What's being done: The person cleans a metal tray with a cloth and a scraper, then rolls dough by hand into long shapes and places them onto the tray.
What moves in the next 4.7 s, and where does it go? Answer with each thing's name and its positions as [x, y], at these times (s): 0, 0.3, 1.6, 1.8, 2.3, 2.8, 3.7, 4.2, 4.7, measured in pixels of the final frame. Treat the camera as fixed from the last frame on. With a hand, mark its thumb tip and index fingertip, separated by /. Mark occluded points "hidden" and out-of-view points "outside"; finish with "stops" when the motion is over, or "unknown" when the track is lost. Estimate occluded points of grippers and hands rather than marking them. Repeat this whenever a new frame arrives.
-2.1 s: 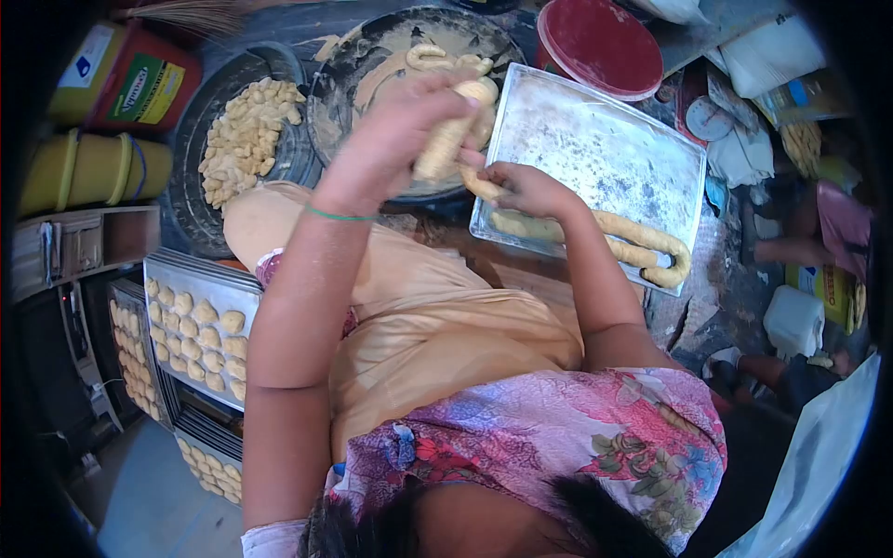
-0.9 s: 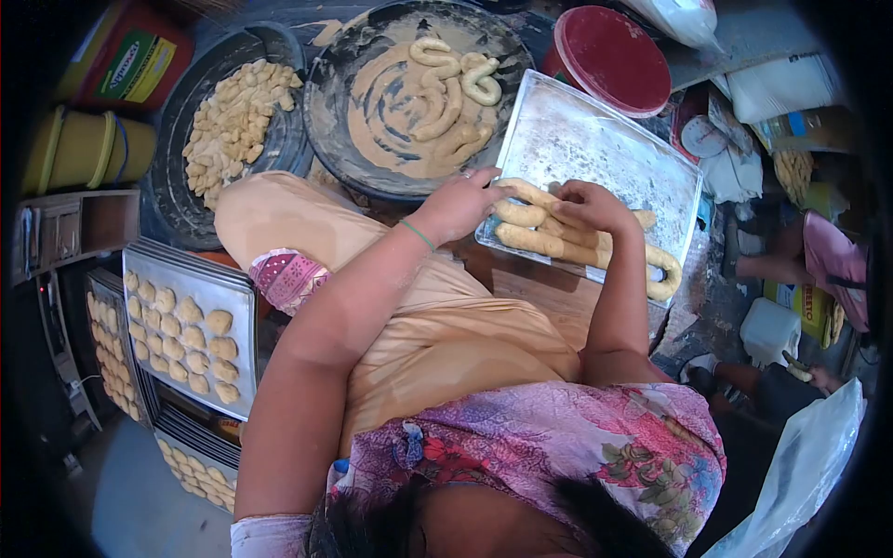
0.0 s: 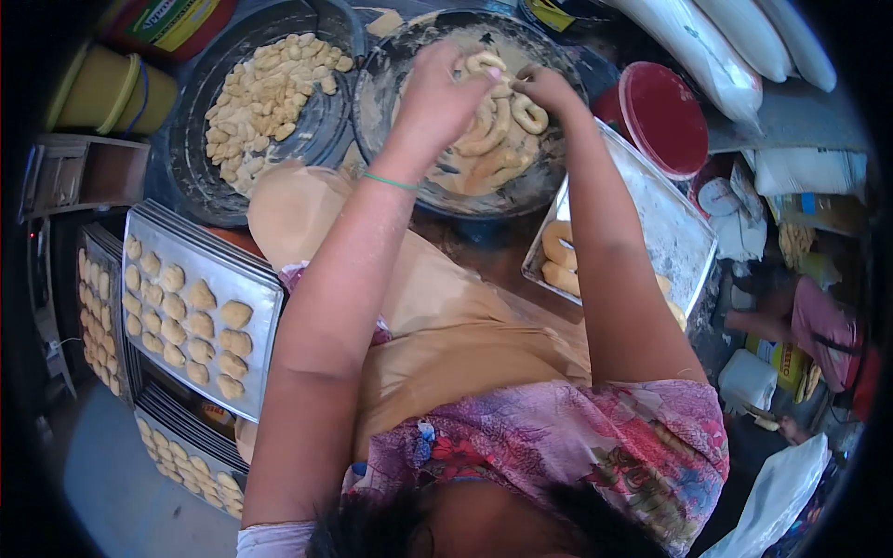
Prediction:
long floured dough rope: [495, 166] [501, 159] [416, 160] [423, 126] outside [577, 102] [700, 267] [668, 290] [723, 282]
left hand: [494, 82]/[473, 57] [412, 118]/[401, 104] [400, 107]/[389, 105] [405, 124]/[399, 99] [448, 108]/[436, 89] [408, 141]/[410, 116] [695, 269]/[685, 240] [662, 275]/[663, 258] [660, 272]/[667, 250]
right hand: [513, 92]/[524, 84] [485, 153]/[502, 147] [443, 173]/[448, 156] [429, 133]/[422, 122] [680, 11]/outside [697, 93]/[692, 59] [717, 295]/[722, 284] [670, 291]/[684, 254] [739, 301]/[744, 290]

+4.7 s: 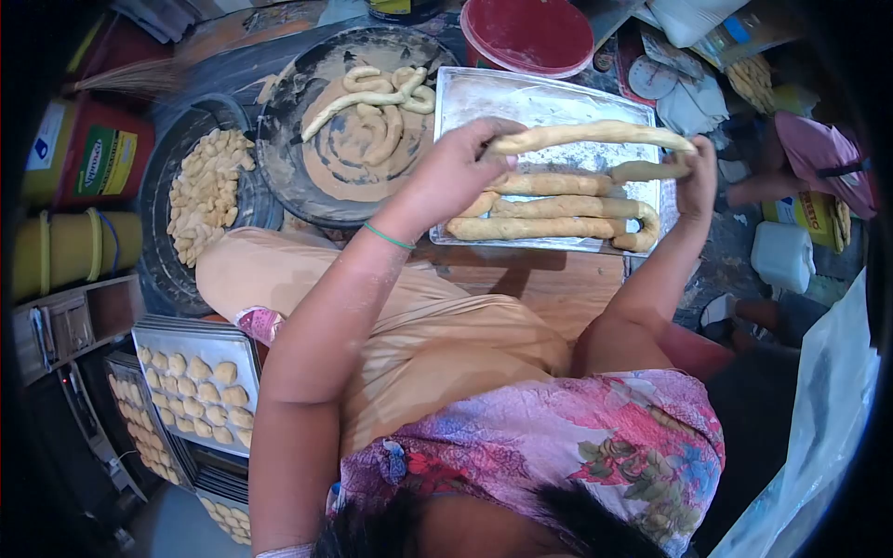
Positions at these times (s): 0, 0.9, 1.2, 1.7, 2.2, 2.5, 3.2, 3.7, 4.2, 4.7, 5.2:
long floured dough rope: [614, 133] [670, 186] [619, 153] [602, 151] [593, 157] [573, 166] [603, 168] stops
left hand: [512, 164]/[517, 138] [386, 175]/[388, 163] [371, 182]/[372, 173] [359, 208]/[356, 196] [359, 216]/[355, 204] [357, 214]/[354, 204] [141, 227]/[145, 216] [231, 164]/[219, 154] [270, 159]/[265, 160] [277, 144]/[272, 149] [262, 153]/[260, 162]
right hand: [688, 154]/[688, 140] [706, 160]/[710, 157] [642, 148]/[645, 143] [628, 131]/[637, 124] [622, 150]/[620, 130] [543, 144]/[554, 137] [263, 357]/[241, 345] [289, 148]/[290, 138] [323, 188]/[325, 187] [348, 158]/[350, 138] [310, 161]/[299, 162]

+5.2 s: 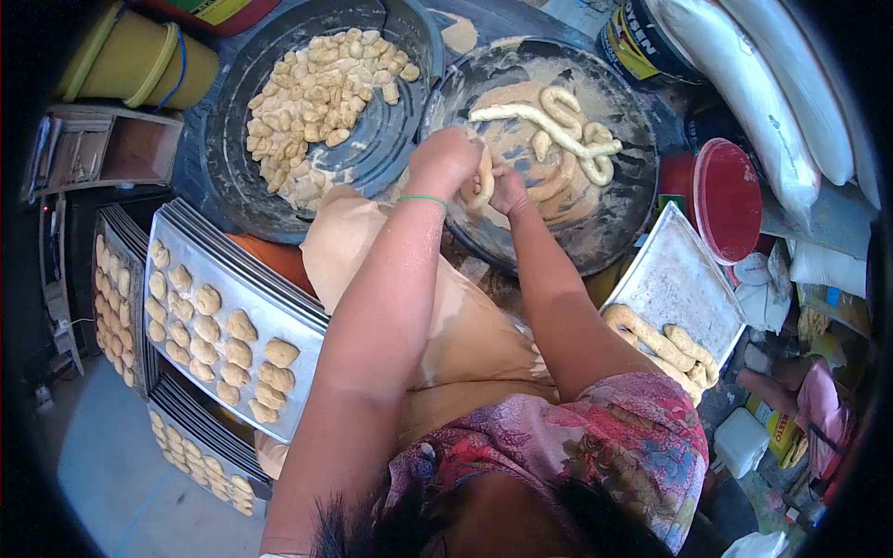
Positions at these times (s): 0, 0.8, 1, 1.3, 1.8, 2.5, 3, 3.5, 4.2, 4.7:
short dough rope: [483, 179] [493, 189] [496, 193] [503, 201] [481, 238] [639, 292] [629, 288] [640, 298] [637, 306] [640, 306]
left hand: [480, 145]/[460, 144] [491, 129]/[538, 131] [442, 132]/[510, 120] [495, 159]/[527, 147] [408, 129]/[413, 141] [510, 246]/[499, 228] [493, 243]/[482, 227] stops
right hand: [491, 168]/[476, 158] [511, 186]/[520, 133] [506, 145]/[519, 99] [513, 141]/[542, 99] [525, 302]/[518, 267] [653, 323]/[661, 301] [644, 304]/[650, 284] [646, 278]/[643, 265] [645, 309]/[642, 293] [646, 317]/[646, 291]

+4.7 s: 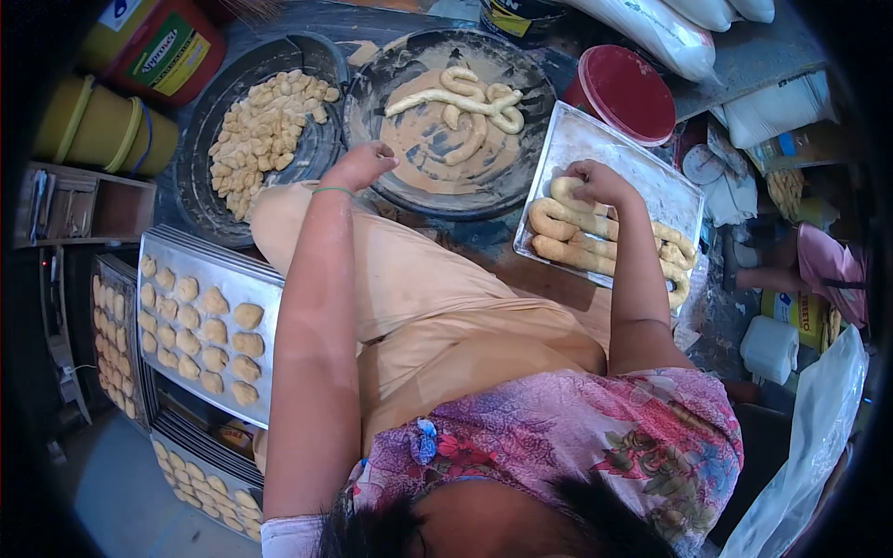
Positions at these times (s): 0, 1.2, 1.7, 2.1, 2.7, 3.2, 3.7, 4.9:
medium floured dough rope: [473, 141] [473, 141] [473, 141] [473, 141] [464, 135] [384, 59] [547, 100] [612, 195]
left hand: [397, 163]/[390, 160] [393, 163]/[386, 160] [393, 163]/[385, 161] [399, 159]/[393, 156] [400, 132]/[392, 127] [385, 75]/[370, 59] [419, 143]/[406, 136] [406, 163]/[394, 161]
right hand: [574, 198]/[564, 177] [569, 181]/[560, 171] [559, 179]/[551, 164] [474, 98]/[473, 91] [457, 143]/[467, 142] [402, 63]/[391, 53] [610, 94]/[601, 81] [628, 175]/[635, 165]

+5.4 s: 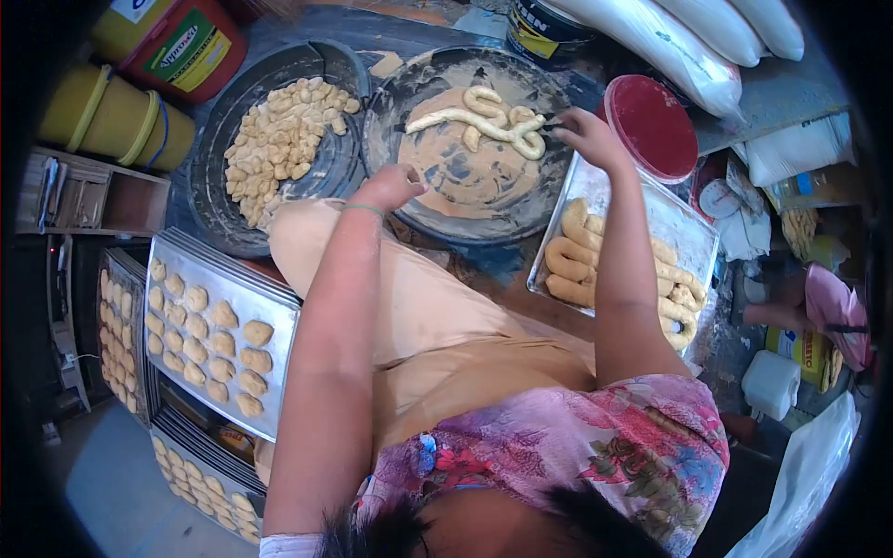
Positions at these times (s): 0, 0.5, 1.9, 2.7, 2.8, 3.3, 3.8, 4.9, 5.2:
long pale dough rope: [472, 119] [472, 119] [431, 134] [282, 83] [295, 104] [378, 175] [421, 160] [457, 125] [400, 154]
curled dough rope: [484, 102] [484, 105] [439, 179] [450, 212] stops
left hand: [425, 189]/[413, 184] [434, 158]/[423, 147] [413, 139]/[407, 127] unknown
right hand: [557, 134]/[562, 119] [472, 131]/[483, 117] [431, 138]/[426, 139] [427, 196]/[433, 178] [430, 195]/[436, 182] [456, 130]/[431, 126] [492, 112]/[482, 96] [542, 50]/[490, 40] [440, 86]/[431, 88]

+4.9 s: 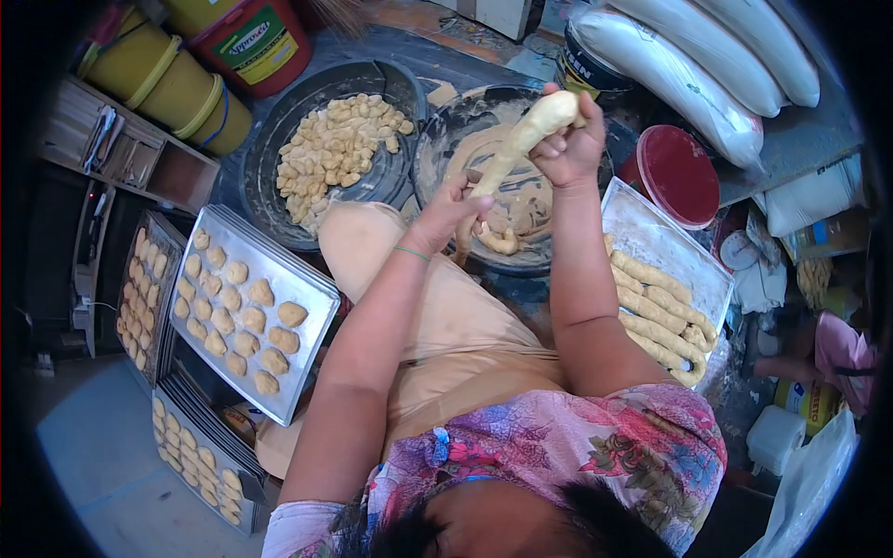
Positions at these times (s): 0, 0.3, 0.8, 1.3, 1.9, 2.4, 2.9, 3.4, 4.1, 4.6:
long pale dough rope: [505, 156] [447, 174] [428, 153] [434, 150] [479, 164] [464, 140] [492, 133] [406, 107] [651, 177] [711, 306]
curled dough rope: [495, 241] [495, 241] [495, 241] [495, 241] [495, 241] [481, 228] [500, 232] stops
left hand: [490, 191]/[495, 187] [430, 155]/[462, 160] [384, 137]/[439, 138] [396, 128]/[441, 133] [455, 118]/[484, 131] [451, 115]/[477, 119] [493, 152]/[496, 156] outside [545, 148]/[536, 137] [590, 247]/[584, 240]
right hand: [584, 96]/[544, 84] [495, 119]/[486, 120] [450, 196]/[451, 199] [466, 195]/[458, 197] [466, 115]/[462, 117] [485, 236]/[489, 229] [499, 87]/[486, 103] [422, 217]/[426, 211] [773, 228]/[762, 211] [779, 320]/[779, 321]

